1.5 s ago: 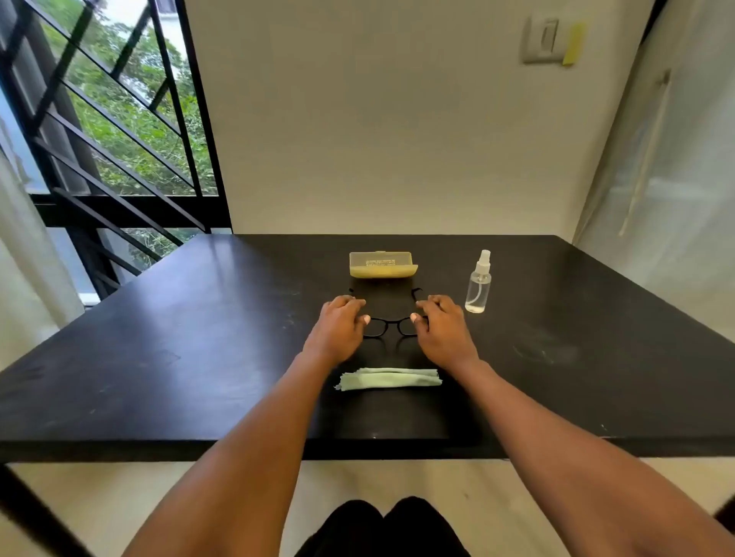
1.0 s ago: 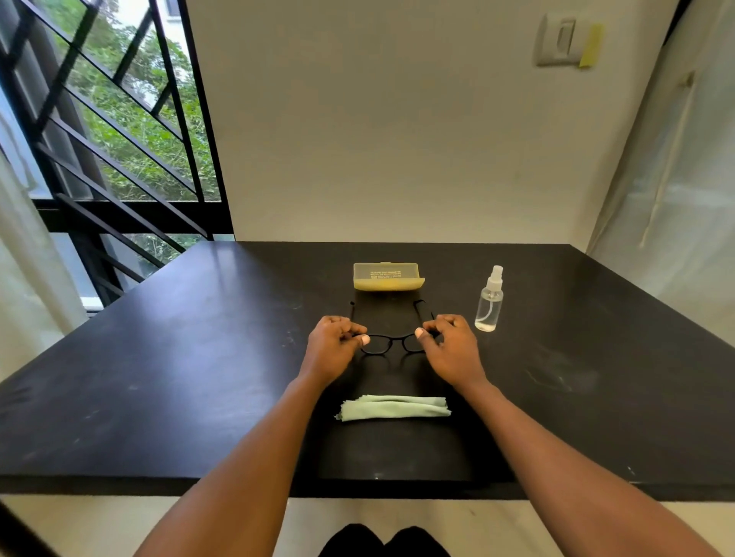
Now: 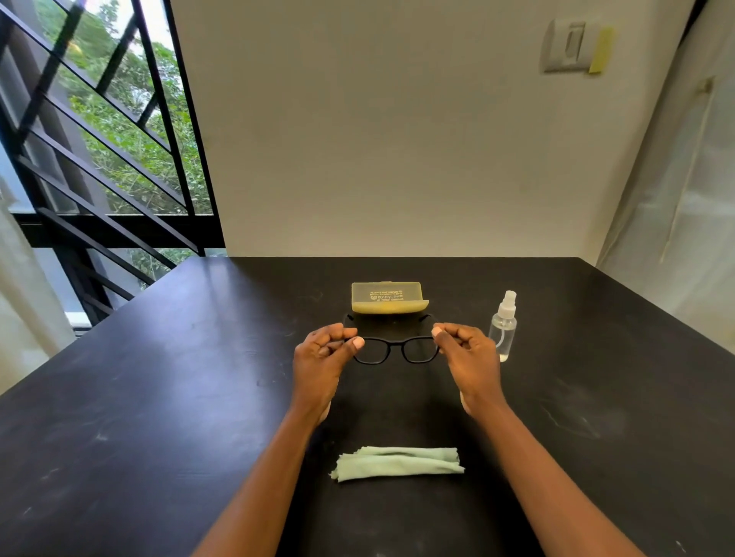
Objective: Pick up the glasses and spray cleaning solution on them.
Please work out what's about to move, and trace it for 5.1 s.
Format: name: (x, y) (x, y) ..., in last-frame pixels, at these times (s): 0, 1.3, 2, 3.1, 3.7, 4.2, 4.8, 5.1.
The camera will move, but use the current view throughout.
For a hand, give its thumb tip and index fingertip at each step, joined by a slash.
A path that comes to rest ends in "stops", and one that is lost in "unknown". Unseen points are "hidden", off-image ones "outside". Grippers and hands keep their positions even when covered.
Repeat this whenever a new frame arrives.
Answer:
black-framed glasses: (395, 346) (404, 316) (407, 311) (399, 306) (404, 307) (407, 301) stops
small clear spray bottle: (503, 328) (503, 328) (503, 328) (501, 323) (429, 327) (403, 341) (445, 333) (467, 327)
left hand: (358, 340)/(355, 327) (355, 318)/(345, 293) (356, 312)/(358, 294) (358, 316)/(360, 302) (361, 313)/(365, 300) (362, 309)/(367, 296) stops
right hand: (435, 326)/(435, 322) (445, 302)/(447, 291) (447, 301)/(448, 291) (480, 321)/(510, 299) (407, 332)/(424, 285) (387, 344)/(395, 296) (430, 333)/(446, 291) (448, 327)/(469, 286)

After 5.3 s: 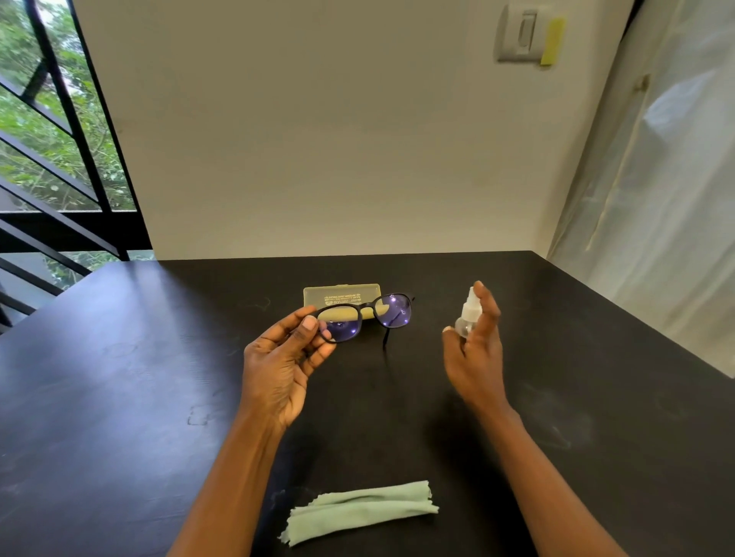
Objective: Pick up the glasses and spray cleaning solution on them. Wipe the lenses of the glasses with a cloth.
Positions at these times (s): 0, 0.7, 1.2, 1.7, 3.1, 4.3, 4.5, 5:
black-framed glasses: (366, 312) (362, 306) (370, 307) (367, 304) (381, 329) (378, 326) (384, 330) (384, 330)
light green cleaning cloth: (359, 510) (359, 510) (359, 510) (363, 509) (370, 356) (349, 357) (359, 357) (353, 341)
left hand: (311, 324)/(317, 307) (306, 314)/(312, 302) (316, 314)/(322, 303) (307, 310)/(313, 298) (318, 335)/(328, 324) stops
right hand: (447, 327)/(474, 284) (455, 323)/(498, 287) (384, 400)/(395, 411) (375, 493)/(373, 487) (376, 369)/(360, 340) (345, 376)/(328, 345) (357, 381)/(339, 353) (351, 358)/(336, 326)

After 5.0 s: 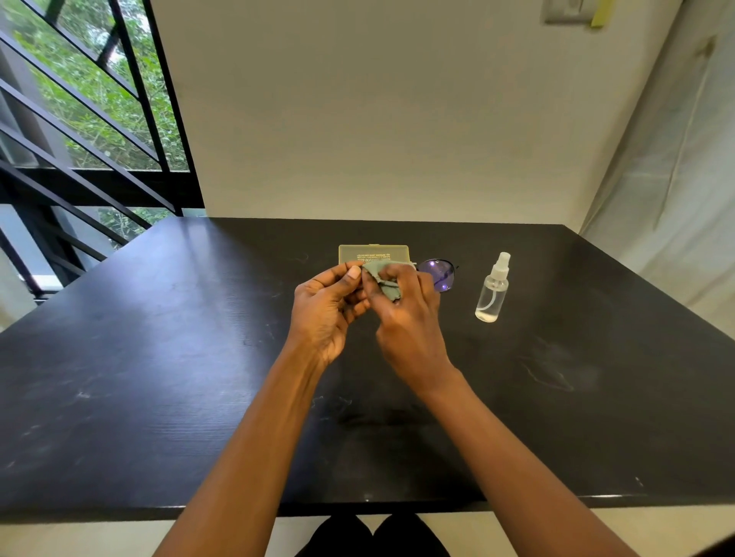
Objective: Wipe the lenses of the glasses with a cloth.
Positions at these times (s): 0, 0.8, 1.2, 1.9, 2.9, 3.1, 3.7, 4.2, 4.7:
light green cleaning cloth: (385, 278) (392, 285) (386, 285) (398, 282) (385, 278) (390, 292) (386, 272) (397, 294) (381, 283)
right hand: (382, 291)/(370, 266) (408, 279)/(389, 256) (389, 284)/(397, 267) (400, 293)/(396, 269) (391, 299)/(374, 268) (405, 314)/(389, 283) (391, 295)/(376, 264) (423, 296)/(409, 266) (395, 299)/(371, 271)

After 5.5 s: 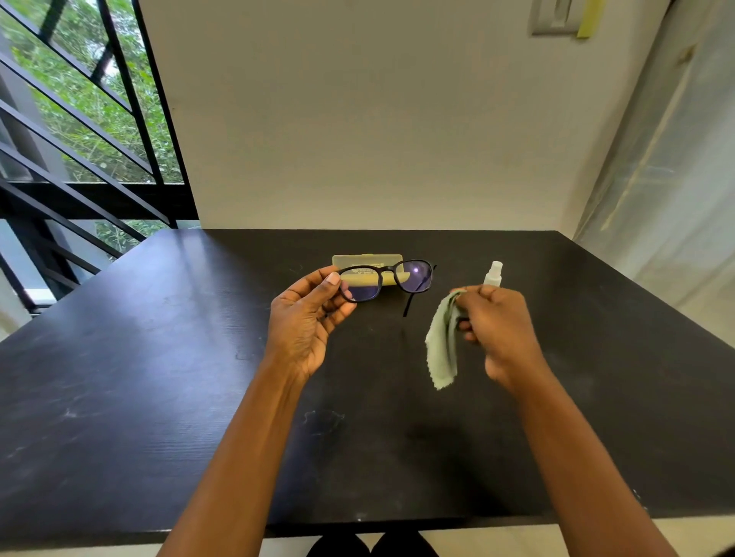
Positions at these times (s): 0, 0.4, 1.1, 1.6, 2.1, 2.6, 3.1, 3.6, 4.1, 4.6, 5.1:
black-framed glasses: (387, 276) (388, 281) (393, 286) (394, 285) (387, 288) (384, 288) (384, 288) stops
light green cleaning cloth: (443, 338) (426, 336) (404, 300) (383, 311) (439, 293) (407, 305) (405, 294) (426, 287) (433, 305) (400, 299) (422, 290)
left hand: (331, 278)/(339, 268) (335, 283)/(341, 273) (343, 290)/(348, 278) (339, 289)/(346, 278) (334, 289)/(341, 280) (329, 290)/(337, 281) (329, 289)/(337, 280) (326, 292)/(334, 283) stops
right hand: (460, 302)/(448, 304) (439, 292)/(438, 304) (397, 291)/(395, 275) (386, 324)/(375, 295) (442, 281)/(443, 259) (414, 322)/(405, 293) (410, 307)/(399, 281) (427, 301)/(416, 273) (432, 317)/(422, 287) (406, 321)/(392, 290) (426, 307)/(415, 275)

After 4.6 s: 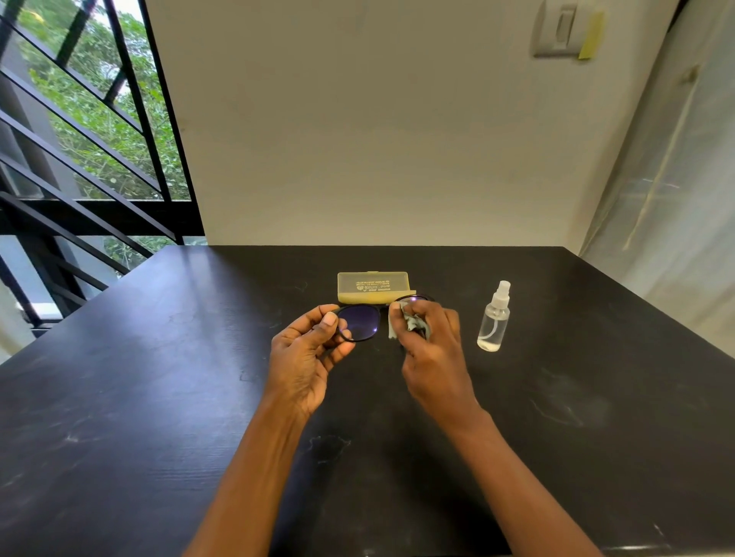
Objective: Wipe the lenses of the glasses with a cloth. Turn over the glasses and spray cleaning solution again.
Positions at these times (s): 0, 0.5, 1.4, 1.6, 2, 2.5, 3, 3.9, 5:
black-framed glasses: (386, 312) (386, 313) (388, 315) (385, 315) (387, 314) (384, 309) (382, 304) (386, 334) (430, 329)
light green cleaning cloth: (408, 323) (431, 313) (416, 322) (424, 339) (425, 311) (452, 327) (415, 394) (424, 404) (424, 404)
left hand: (331, 315)/(338, 307) (330, 317)/(339, 308) (331, 317)/(340, 308) (329, 317)/(338, 309) (332, 316)/(341, 309) (327, 313)/(336, 304) (326, 310)/(334, 301) (336, 334)/(342, 317) (377, 340)/(377, 317)
right hand: (413, 343)/(399, 311) (434, 328)/(422, 296) (427, 344)/(407, 309) (438, 360)/(417, 324) (432, 330)/(413, 298) (459, 343)/(440, 308) (413, 394)/(406, 375) (452, 305)/(447, 307) (425, 294)/(420, 295)

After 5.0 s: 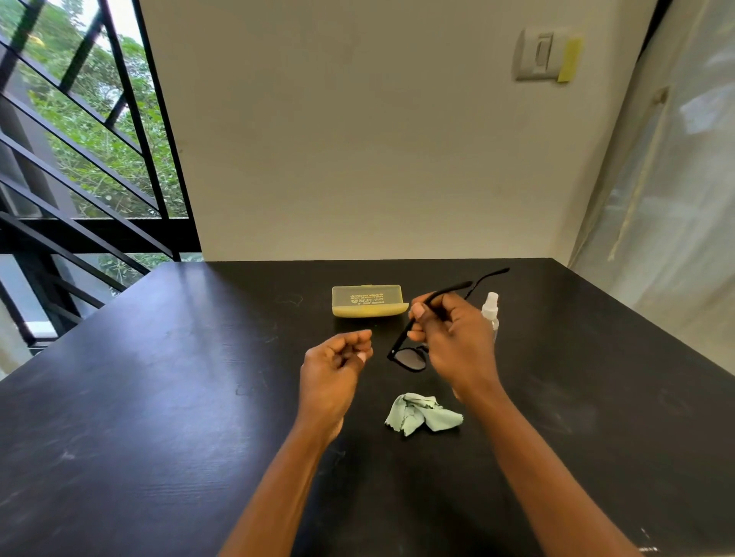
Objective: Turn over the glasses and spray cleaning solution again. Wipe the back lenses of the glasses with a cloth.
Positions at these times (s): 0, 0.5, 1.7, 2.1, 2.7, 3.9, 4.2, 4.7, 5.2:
black-framed glasses: (420, 340) (423, 363) (379, 328) (388, 334) (387, 328) (384, 332) stops
small clear spray bottle: (488, 323) (488, 323) (460, 352) (412, 359) (392, 361) (484, 329) stops
left hand: (370, 352)/(369, 329) (376, 348)/(381, 325) (335, 331)/(326, 320) (347, 338)/(339, 320) (347, 338)/(338, 320) (345, 337)/(337, 320) stops
right hand: (414, 307)/(409, 308) (385, 312)/(380, 310) (457, 339)/(475, 300) (396, 365)/(396, 319) (386, 369)/(379, 325) (470, 333)/(489, 294) (468, 328)/(486, 295) (444, 322)/(460, 310) (406, 379)/(413, 390)

